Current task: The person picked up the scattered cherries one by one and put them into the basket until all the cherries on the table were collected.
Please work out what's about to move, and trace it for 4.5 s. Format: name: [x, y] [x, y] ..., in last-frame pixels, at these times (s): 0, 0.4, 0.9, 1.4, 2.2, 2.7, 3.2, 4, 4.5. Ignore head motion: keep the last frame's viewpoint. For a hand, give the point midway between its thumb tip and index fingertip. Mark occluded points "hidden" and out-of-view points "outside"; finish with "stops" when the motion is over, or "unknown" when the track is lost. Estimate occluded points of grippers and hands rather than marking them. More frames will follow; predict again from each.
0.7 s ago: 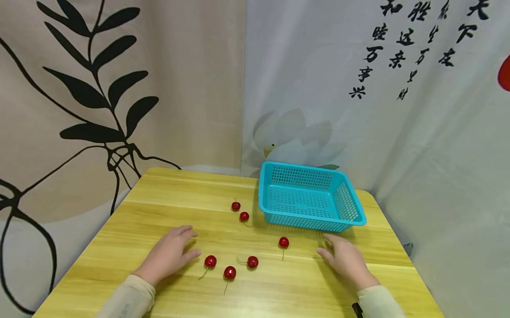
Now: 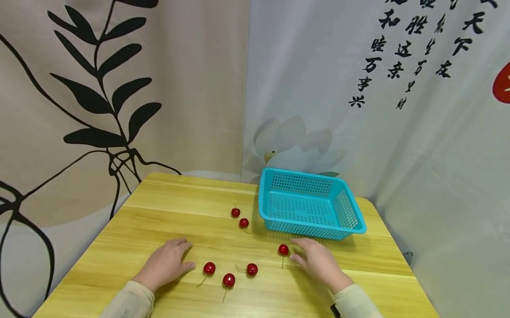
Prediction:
red cherry: [284, 250] [284, 250] [283, 250] [283, 252] [297, 206] hidden hidden hidden hidden
right hand: [287, 248] [283, 248] [276, 249] [276, 252] [289, 207] [291, 216] [291, 218] [306, 215] [309, 225]

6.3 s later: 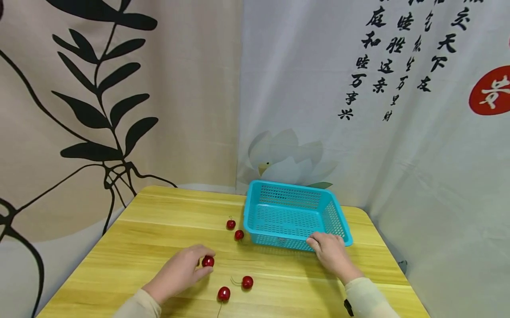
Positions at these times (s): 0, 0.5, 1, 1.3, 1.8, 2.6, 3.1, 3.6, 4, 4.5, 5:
red cherry: [208, 261] [253, 214] [266, 218] hidden hidden hidden hidden hidden hidden hidden hidden
red cherry: [224, 293] [224, 293] [224, 293] [224, 293] [224, 293] [224, 293] [224, 293] [224, 293] [226, 291] [226, 291] [229, 255]
left hand: [212, 261] [256, 216] [268, 221] [266, 225] [262, 232] [233, 216] [217, 251] [225, 292] [226, 296] [225, 295] [229, 258]

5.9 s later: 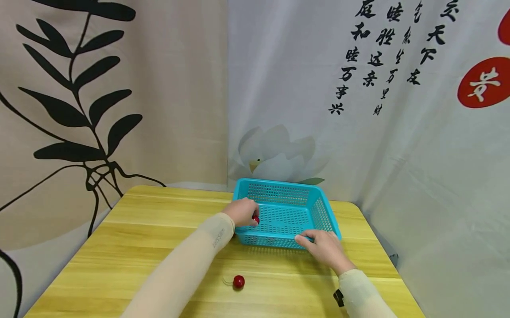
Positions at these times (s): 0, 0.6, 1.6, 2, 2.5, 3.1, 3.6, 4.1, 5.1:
red cherry: [256, 219] hidden [247, 230] stops
red cherry: [238, 282] [238, 282] [238, 282] [238, 282] [238, 285] [237, 288] [237, 286] [240, 263] [260, 211]
left hand: [254, 223] [249, 224] [246, 224] [240, 270] [242, 290] [236, 293] [237, 290] [241, 267] [263, 217]

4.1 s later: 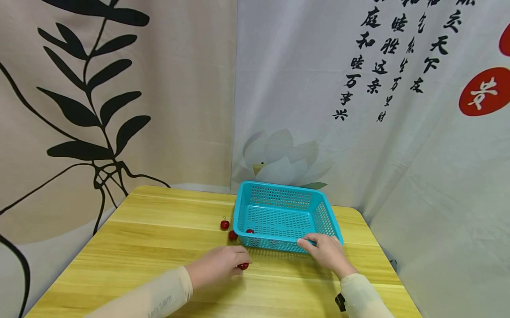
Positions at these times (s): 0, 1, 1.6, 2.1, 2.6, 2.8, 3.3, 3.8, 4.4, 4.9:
red cherry: [243, 264] [263, 214] hidden hidden hidden hidden hidden hidden hidden hidden
red cherry: [225, 225] [225, 225] [225, 225] [225, 225] [225, 225] [225, 225] [226, 224] [227, 226] [219, 215] [231, 198]
left hand: [244, 268] [267, 219] [278, 227] [276, 227] [249, 207] [228, 198] [227, 224] [226, 230] [220, 218] [235, 199]

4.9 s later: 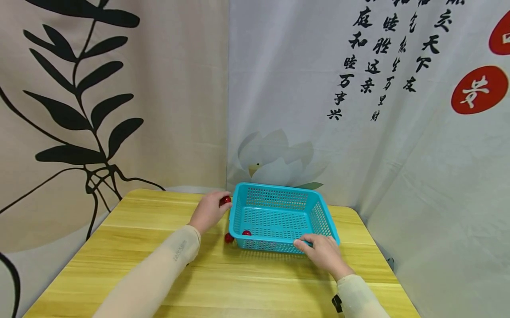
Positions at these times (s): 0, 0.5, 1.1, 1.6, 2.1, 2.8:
red cherry: [226, 201] [243, 211] [268, 226] stops
red cherry: [229, 238] [229, 238] [229, 238] [229, 236] [222, 229] [249, 213]
left hand: [230, 201] [254, 232] [230, 201] [230, 239] [223, 230] [251, 215]

